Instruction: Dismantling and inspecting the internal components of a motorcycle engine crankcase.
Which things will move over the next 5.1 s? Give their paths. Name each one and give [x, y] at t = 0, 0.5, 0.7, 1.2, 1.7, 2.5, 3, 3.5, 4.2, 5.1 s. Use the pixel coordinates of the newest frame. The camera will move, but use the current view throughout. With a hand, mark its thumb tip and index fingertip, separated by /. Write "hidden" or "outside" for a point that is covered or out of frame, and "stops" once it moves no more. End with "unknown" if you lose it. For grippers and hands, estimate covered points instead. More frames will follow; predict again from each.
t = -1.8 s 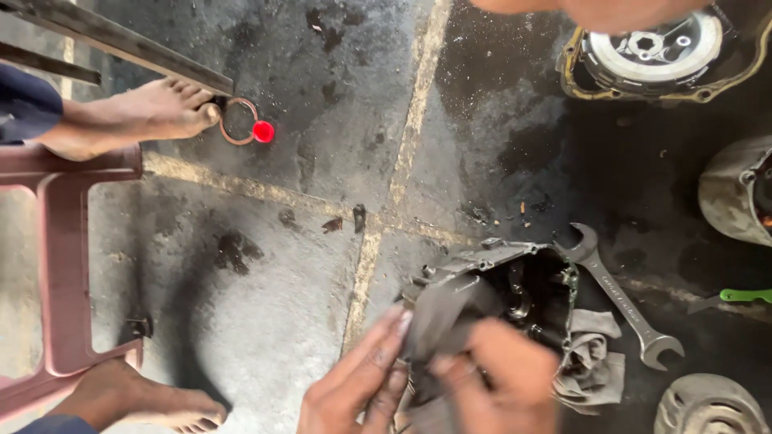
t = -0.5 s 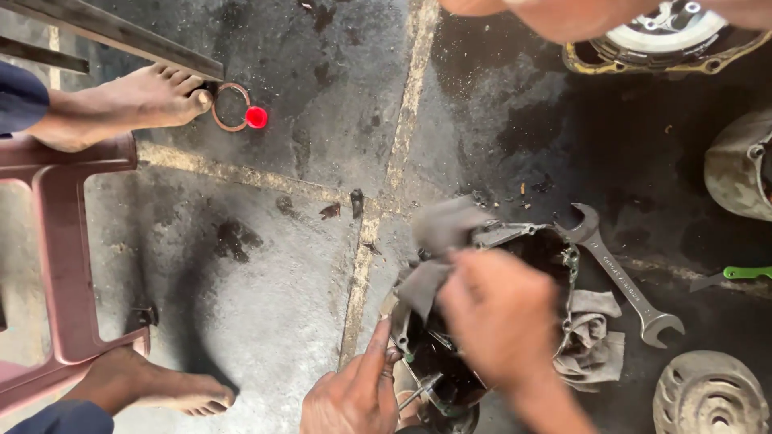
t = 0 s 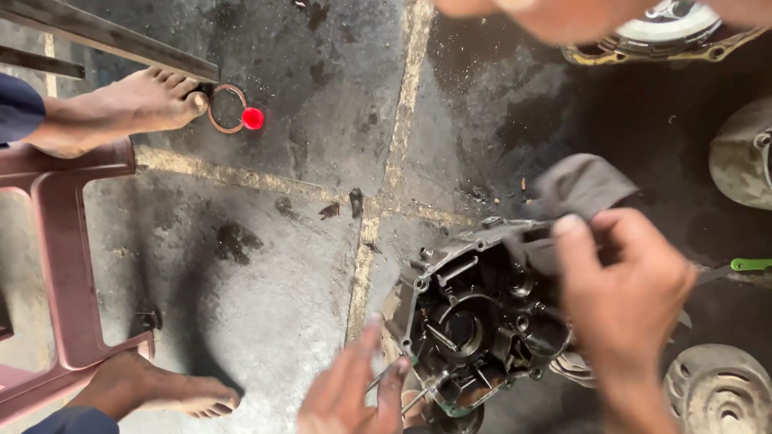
grey wiping rag: [577, 203] [369, 230] [369, 230] [369, 230] [369, 230] [287, 426] hidden hidden [371, 348] [385, 361]
open-ended steel wrench: [625, 287] [625, 287] [625, 287] [625, 287] [625, 287] [625, 287] [625, 287] [625, 287] [671, 303] outside
engine crankcase half: [480, 313] [485, 324] [481, 327] [484, 324] [495, 328] [495, 328] [495, 328] [495, 328] [494, 332] [500, 344]
left hand: [391, 371]/[379, 319] [360, 310]/[323, 274] [382, 304]/[340, 243] [395, 316]/[383, 284] [387, 261]/[351, 205] unknown
right hand: [544, 234]/[550, 224] [454, 300]/[433, 277] [449, 307]/[442, 285] [429, 301]/[424, 275] [591, 168]/[574, 143] [332, 412]/[346, 381] outside/[753, 334] outside [648, 310]/[670, 298] outside

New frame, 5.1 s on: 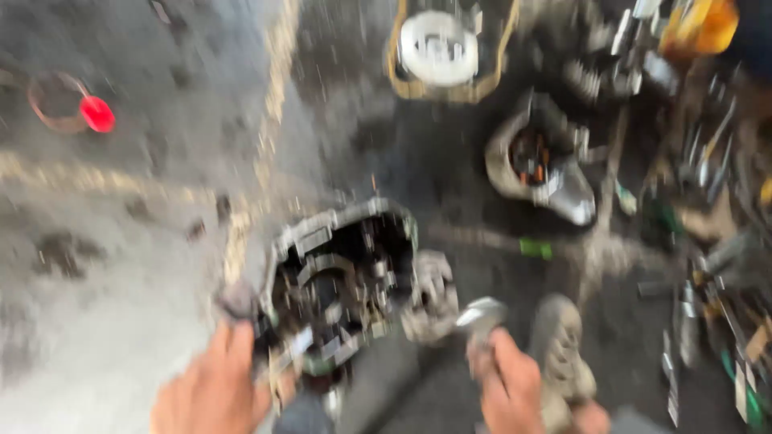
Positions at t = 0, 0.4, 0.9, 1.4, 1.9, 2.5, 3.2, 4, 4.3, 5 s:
grey wiping rag: [241, 309] [251, 316] [245, 328] [238, 310] [245, 306] [243, 305] [238, 315] [239, 294] [247, 321] [243, 319]
open-ended steel wrench: [482, 335] [432, 342] [437, 337] [456, 315] [432, 319] [437, 303] [382, 390] [419, 326] [409, 354] [416, 346]
engine crankcase half: [340, 285] [343, 284] [342, 297] [337, 279] [343, 275] [339, 271] [336, 283] [338, 263] [343, 282] [343, 284]
left hand: [270, 386]/[250, 336] [285, 382]/[252, 337] [288, 378]/[251, 336] [282, 379]/[249, 323] [283, 375]/[250, 328] [278, 376]/[250, 336] [290, 384]/[250, 333] [298, 375]/[252, 319] [298, 374]/[252, 319] [294, 372]/[251, 326]
right hand: [472, 358]/[467, 355] [459, 355]/[450, 343] [439, 345]/[441, 347] [450, 344]/[444, 345] [443, 337]/[440, 335] [451, 338]/[447, 337] [401, 393]/[403, 390] [417, 363]/[418, 360] [423, 356]/[424, 344] [409, 354]/[411, 342]

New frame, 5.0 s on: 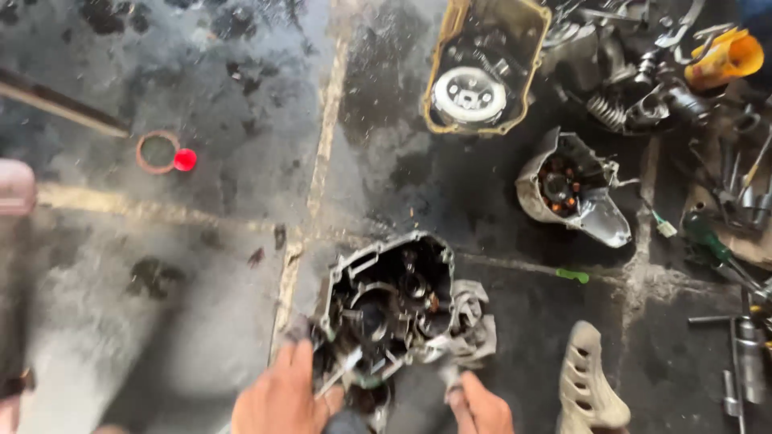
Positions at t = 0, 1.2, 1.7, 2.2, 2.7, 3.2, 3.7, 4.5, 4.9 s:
grey wiping rag: [298, 333] [315, 343] [305, 337] [298, 336] stops
open-ended steel wrench: [451, 376] [425, 372] [390, 364] [385, 371] [385, 371] [381, 386] [449, 350] [422, 354] [421, 356]
engine crankcase half: [386, 307] [384, 301] [375, 298] [369, 296] stops
left hand: [339, 386]/[304, 341] [299, 364]/[290, 344] [294, 367]/[288, 347] [295, 368]/[288, 347] [291, 366]/[286, 346] stops
right hand: [444, 384]/[446, 373] [409, 384]/[420, 381] [414, 383]/[404, 372] [413, 383]/[407, 380] [407, 391]/[397, 379] [399, 399]/[391, 384] [435, 362]/[434, 352] [426, 372]/[433, 369] [424, 371]/[431, 367]

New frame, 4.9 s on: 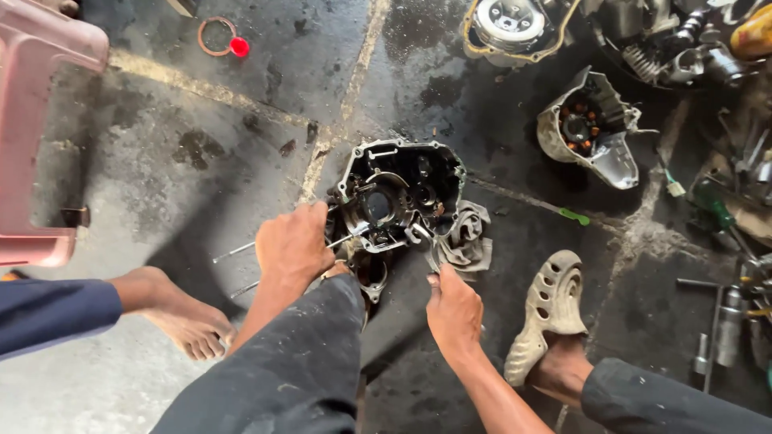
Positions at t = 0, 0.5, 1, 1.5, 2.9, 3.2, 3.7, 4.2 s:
open-ended steel wrench: [437, 263] [437, 262] [431, 251] [438, 252] [445, 254] [457, 258] [455, 256] [518, 176]
right hand: [438, 276]/[445, 274] [436, 274]/[443, 275] [443, 260]/[435, 274] [442, 266]/[437, 274] [458, 260]/[451, 279] [449, 266]/[447, 278] [457, 276]/[452, 280] [506, 193]/[506, 201]

